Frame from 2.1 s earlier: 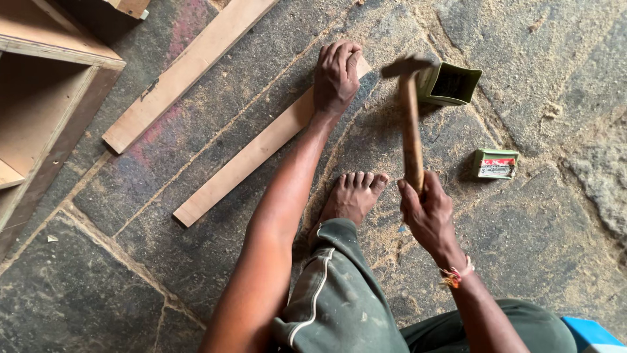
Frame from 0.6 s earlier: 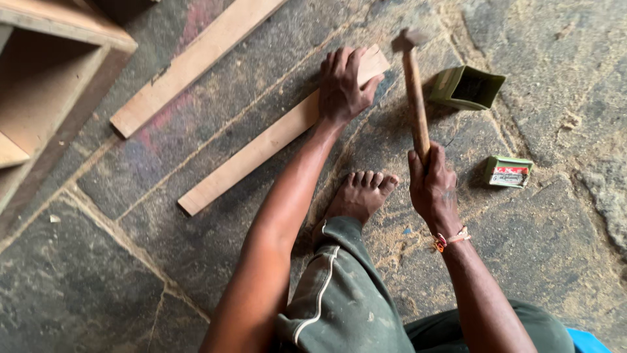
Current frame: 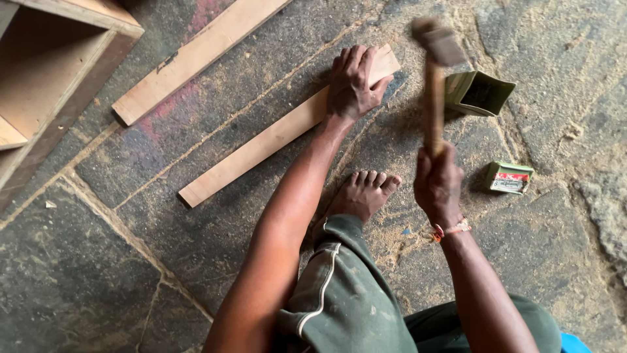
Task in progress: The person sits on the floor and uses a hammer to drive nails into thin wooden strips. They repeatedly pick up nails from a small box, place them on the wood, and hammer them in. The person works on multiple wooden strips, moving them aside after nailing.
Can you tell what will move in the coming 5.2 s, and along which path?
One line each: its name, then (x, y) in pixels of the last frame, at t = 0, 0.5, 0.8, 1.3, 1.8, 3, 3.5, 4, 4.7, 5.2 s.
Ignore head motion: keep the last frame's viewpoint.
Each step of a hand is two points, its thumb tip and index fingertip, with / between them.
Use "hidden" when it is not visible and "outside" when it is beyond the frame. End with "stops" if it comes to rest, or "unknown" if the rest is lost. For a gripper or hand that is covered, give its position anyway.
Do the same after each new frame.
wooden-handled hammer: (434, 98) (422, 100) (420, 101) (451, 93) (426, 100) (533, 247) (501, 230) (475, 212) (445, 128) (440, 126)
left hand: (388, 81)/(370, 53) (388, 80)/(373, 56) (389, 79)/(373, 53) (386, 81)/(370, 56) (389, 79)/(372, 49) (472, 169)/(477, 160) (416, 91)/(415, 90) (409, 71)/(410, 71) (411, 73)/(410, 73) (408, 74)/(406, 75)
right hand: (426, 149)/(428, 151) (421, 145)/(429, 153) (420, 145)/(425, 154) (429, 142)/(436, 146) (425, 145)/(427, 152) (518, 279)/(499, 283) (496, 265)/(483, 272) (471, 248)/(465, 257) (441, 175)/(449, 187) (438, 171)/(446, 182)

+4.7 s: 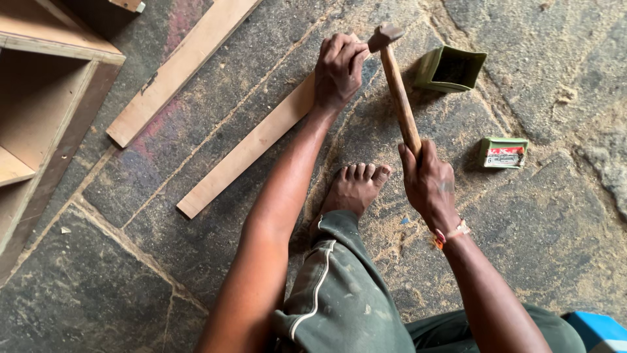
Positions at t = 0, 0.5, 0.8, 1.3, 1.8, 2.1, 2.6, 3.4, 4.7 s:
wooden-handled hammer: (401, 101) (397, 100) (398, 101) (391, 93) (387, 102) (401, 98) (409, 95) (413, 110) (420, 166)
thin wooden strip: (274, 126) (274, 126) (274, 126) (274, 126) (274, 126) (274, 126) (274, 126) (274, 126) (253, 121)
left hand: (363, 51)/(362, 50) (360, 52)/(359, 53) (362, 52)/(360, 53) (351, 72)/(334, 39) (352, 71)/(336, 49) (353, 73)/(335, 52) (349, 73)/(332, 50) (351, 70)/(335, 53) (334, 42)/(320, 43)
right hand: (404, 149)/(415, 160) (402, 146)/(413, 156) (404, 146)/(415, 156) (401, 142)/(415, 152) (404, 144)/(413, 154) (401, 143)/(409, 152) (404, 141)/(410, 149) (401, 144)/(407, 150) (423, 212)/(444, 210)

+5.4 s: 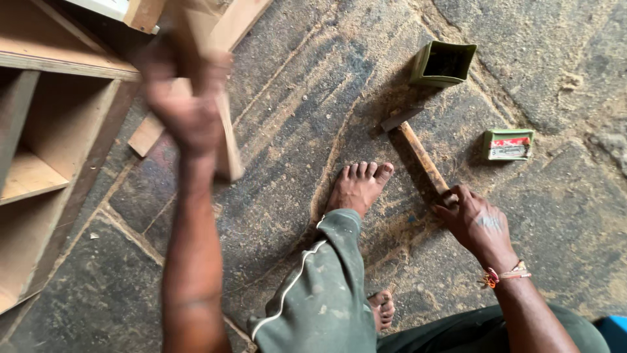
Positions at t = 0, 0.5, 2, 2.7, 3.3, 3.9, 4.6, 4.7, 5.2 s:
wooden-handled hammer: (422, 157) (422, 158) (371, 120) (371, 120) (371, 120) (371, 120) (371, 120) (371, 120) (407, 150)
thin wooden strip: (214, 88) (269, 114) (283, 121) stops
small bunch of nails: hidden hidden (456, 63) (375, 137) (374, 136) hidden hidden hidden (371, 136)
left hand: (216, 68)/(196, 48) (202, 146)/(225, 145) (281, 128)/(270, 120) (306, 125)/(298, 119) (356, 139)/(350, 132) (373, 143)/(373, 134) (385, 153)/(385, 149) (383, 153)/(384, 149) (345, 82)/(348, 81)
right hand: (439, 207)/(451, 199) (434, 200)/(447, 190) (453, 51)/(462, 62) (372, 131)/(376, 135) (382, 139)/(377, 133) (386, 141)/(386, 129) (393, 148)/(404, 127) (393, 147)/(405, 128) (428, 188)/(444, 172)

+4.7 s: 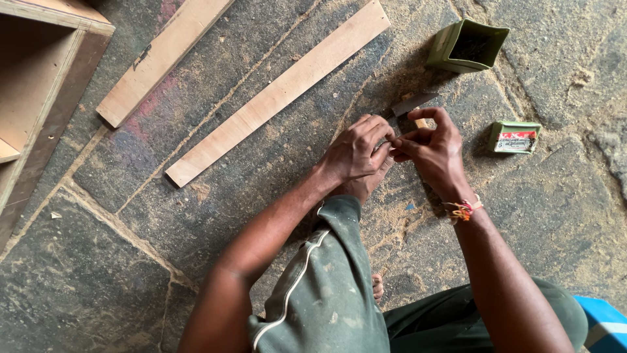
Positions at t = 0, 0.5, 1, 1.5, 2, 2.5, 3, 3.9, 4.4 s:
wooden-handled hammer: (421, 126) (427, 148) (414, 160) (406, 74) (368, 49) (370, 34) (369, 56) (400, 53) (396, 52)
left hand: (385, 142)/(387, 138) (352, 59)/(354, 58) (372, 5)/(366, 6) (364, 6)/(362, 7) (363, 5)/(363, 10) (375, 22)/outside (362, 27)/outside (367, 30)/outside (368, 27)/outside
right hand: (400, 138)/(413, 118) (425, 180)/(442, 165) (418, 192)/(416, 193) (416, 153)/(432, 133) (397, 114)/(406, 116) (408, 109)/(417, 114) (400, 113)/(405, 116) (412, 107)/(420, 111) (413, 108)/(425, 111)

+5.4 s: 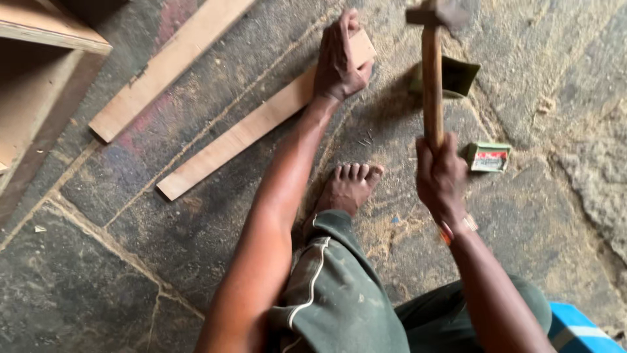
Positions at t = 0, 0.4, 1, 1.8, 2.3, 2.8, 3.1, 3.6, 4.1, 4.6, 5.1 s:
wooden-handled hammer: (432, 88) (443, 168) (458, 177) (420, 154) (409, 122) (395, 99) (393, 101) (397, 100) (406, 102) (389, 105) (420, 101)
left hand: (364, 59)/(349, 16) (379, 107)/(380, 112) (382, 135)/(392, 133) (354, 55)/(355, 39) (353, 54)/(357, 39) (355, 55)/(351, 36) (354, 54)/(348, 35) (340, 75)/(331, 55) (342, 78)/(335, 69) stops
right hand: (425, 144)/(429, 150) (443, 207)/(446, 212) (458, 216)/(459, 225) (423, 194)/(428, 200) (412, 164)/(422, 170) (400, 141)/(410, 151) (400, 142)/(412, 151) (405, 145)/(415, 153) (404, 143)/(411, 152) (395, 144)/(403, 151) (406, 138)/(414, 142)

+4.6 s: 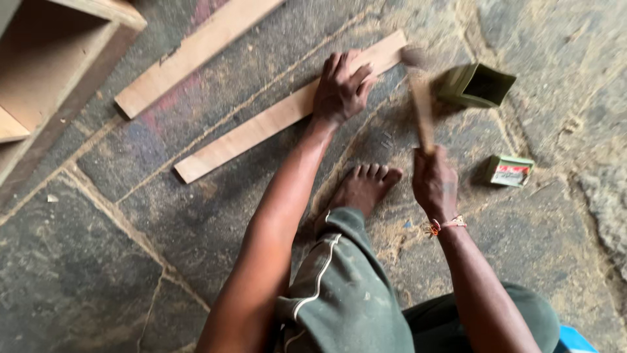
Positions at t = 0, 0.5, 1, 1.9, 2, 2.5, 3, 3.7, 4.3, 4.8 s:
wooden-handled hammer: (422, 111) (455, 111) (425, 105) (447, 106) (458, 119) (463, 154) (467, 156) (436, 148) (393, 126) (384, 123)
left hand: (379, 79)/(372, 66) (376, 82)/(372, 69) (379, 78)/(374, 65) (379, 78)/(374, 66) (376, 79)/(371, 67) (414, 137)/(414, 122) (420, 127)/(414, 131) (352, 78)/(351, 75) (348, 78)/(346, 65) (350, 77)/(339, 60)
right hand: (422, 151)/(429, 160) (434, 147)/(442, 152) (428, 148)/(438, 154) (438, 147)/(446, 158) (449, 172)/(453, 180) (456, 200)/(461, 209) (461, 201)/(467, 209) (434, 190)/(437, 200) (400, 171)/(412, 179) (396, 163)/(408, 172)

